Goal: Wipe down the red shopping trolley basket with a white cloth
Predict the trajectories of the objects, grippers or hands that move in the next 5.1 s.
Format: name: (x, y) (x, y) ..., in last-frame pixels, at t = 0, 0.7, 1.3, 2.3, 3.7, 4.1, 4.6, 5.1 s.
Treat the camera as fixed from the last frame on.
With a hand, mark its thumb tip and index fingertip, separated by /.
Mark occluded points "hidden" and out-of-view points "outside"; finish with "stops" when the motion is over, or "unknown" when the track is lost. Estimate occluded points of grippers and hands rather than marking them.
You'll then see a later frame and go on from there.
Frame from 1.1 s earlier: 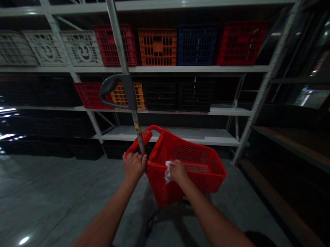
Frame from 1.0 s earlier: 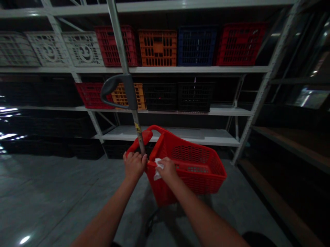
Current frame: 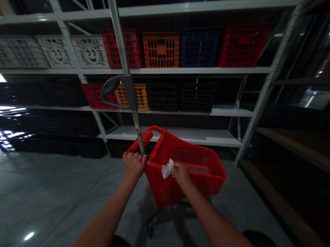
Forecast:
red shopping trolley: (178, 166) (179, 167) (178, 165) (173, 160) (169, 166) (168, 165) (168, 163) (171, 163)
white cloth: (168, 169) (153, 166) (162, 167) (184, 172) (208, 173) (190, 199) (188, 197) (206, 168)
left hand: (146, 157)/(144, 159) (146, 157)/(144, 160) (147, 155)/(144, 158) (183, 169)/(183, 167) (170, 179)/(166, 173) (180, 180)/(179, 179) (185, 182)/(183, 190) (182, 184)/(177, 190)
right hand: (173, 168)/(170, 169) (159, 165)/(154, 165) (168, 166)/(164, 167) (188, 172)/(184, 171) (213, 177)/(210, 176) (197, 205)/(193, 203) (196, 200)/(193, 198) (211, 171)/(208, 171)

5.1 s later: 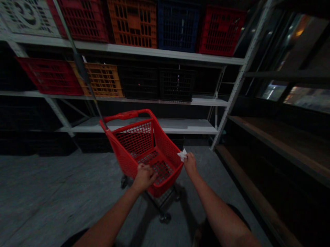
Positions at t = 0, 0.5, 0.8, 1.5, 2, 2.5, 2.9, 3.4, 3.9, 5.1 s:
red shopping trolley: (146, 154) (144, 158) (142, 157) (139, 158) (140, 160) (142, 158) (141, 159) (133, 163) (132, 164) (144, 165)
white cloth: (183, 156) (180, 175) (174, 168) (165, 168) (157, 177) (159, 175) (160, 163) (139, 185) (153, 155) (144, 175)
left hand: (157, 173)/(153, 180) (147, 177)/(142, 182) (166, 179)/(161, 184) (152, 185)/(147, 190) (143, 189)/(136, 193) (146, 186)/(140, 190) (145, 192)/(139, 195) (139, 193)/(134, 196) (136, 197)/(132, 199) (128, 200)/(124, 203)
right hand: (187, 159)/(184, 158) (183, 176)/(181, 174) (178, 168)/(174, 167) (168, 169)/(166, 169) (161, 176)/(157, 176) (163, 175)/(158, 172) (165, 164)/(161, 161) (146, 184)/(138, 182) (157, 157)/(153, 153) (149, 178)/(143, 173)

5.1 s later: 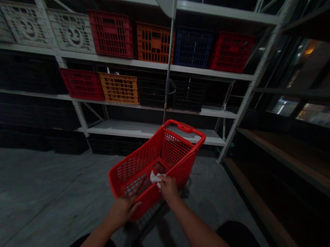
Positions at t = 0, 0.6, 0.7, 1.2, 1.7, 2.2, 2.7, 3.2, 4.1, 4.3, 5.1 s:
red shopping trolley: (156, 169) (155, 167) (154, 168) (149, 166) (149, 164) (148, 167) (147, 167) (147, 168) (147, 167) (147, 166) (150, 160)
white cloth: (156, 178) (174, 161) (178, 157) (196, 147) (197, 149) (197, 142) (202, 151) (190, 148) (175, 156) (171, 157) (193, 146)
left hand: (140, 202)/(135, 205) (133, 196)/(127, 202) (131, 197)/(125, 202) (152, 169)/(151, 174) (165, 162)/(161, 167) (166, 170)/(159, 168) (163, 167)/(156, 169) (165, 169)/(158, 170) (165, 167)/(159, 168) (165, 166)/(159, 167) (148, 160)/(146, 164)
right hand: (161, 182)/(155, 177) (181, 163)/(177, 158) (184, 160)/(179, 155) (198, 153)/(195, 151) (196, 155)/(196, 151) (201, 146)/(200, 146) (200, 150)/(197, 147) (195, 147)/(192, 148) (178, 155)/(174, 157) (175, 156)/(170, 159) (193, 147)/(192, 147)

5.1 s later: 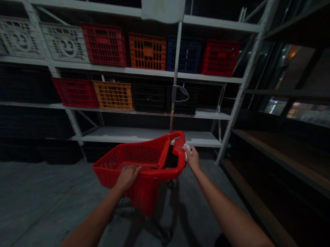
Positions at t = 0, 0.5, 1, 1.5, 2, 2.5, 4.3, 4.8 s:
white cloth: (187, 150) (183, 149) (173, 153) (153, 161) (151, 157) (169, 149) hidden hidden
left hand: (141, 167)/(140, 172) (174, 168)/(164, 169) (159, 168)/(152, 172) (157, 169)/(151, 172) (157, 169)/(147, 171) (148, 170)/(138, 173) (144, 170)/(136, 171) (144, 169)/(135, 173)
right hand: (186, 151)/(186, 151) (185, 151)/(183, 151) (174, 160)/(172, 158) (158, 157)/(158, 158) (151, 153)/(153, 154) (163, 144)/(165, 143) (176, 148)/(176, 147) (175, 150)/(174, 150)

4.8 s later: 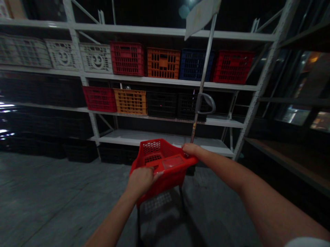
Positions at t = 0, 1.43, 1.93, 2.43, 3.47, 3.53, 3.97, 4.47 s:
white cloth: hidden (195, 166) (198, 165) (199, 165) (188, 142) (187, 146) (180, 139) (168, 156)
left hand: (159, 171)/(150, 174) (157, 173)/(149, 172) (151, 171)/(146, 166) (151, 163)/(150, 158) (180, 176)/(175, 179) (179, 177)/(174, 180) (174, 178)/(169, 181) (160, 176)/(157, 181)
right hand: (187, 155)/(186, 155) (194, 168)/(193, 162) (199, 153)/(197, 154) (200, 168)/(198, 169) (189, 145)/(192, 147) (188, 150)/(191, 152) (184, 145)/(189, 146) (174, 158)/(182, 156)

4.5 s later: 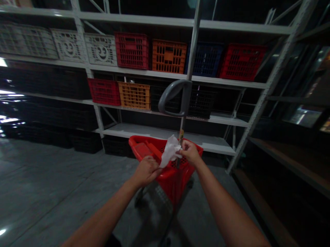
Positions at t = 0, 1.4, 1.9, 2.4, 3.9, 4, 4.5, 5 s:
red shopping trolley: (168, 163) (180, 171) (182, 177) (182, 177) (184, 180) (183, 181) (183, 178) (182, 176)
white cloth: (171, 150) (174, 157) (159, 163) (156, 159) (157, 151) (155, 161) (158, 174) (157, 167)
left hand: (162, 170)/(159, 174) (163, 168)/(154, 171) (154, 172)/(145, 176) (154, 172)/(144, 176) (153, 174)/(144, 180) (153, 174)/(144, 179) (154, 170)/(146, 174) (153, 166)/(146, 170)
right hand: (176, 153)/(184, 151) (174, 152)/(176, 149) (157, 158)/(155, 156) (156, 160)/(155, 161) (158, 153)/(158, 153) (158, 162)/(156, 162) (159, 179)/(156, 175) (156, 174)/(152, 174)

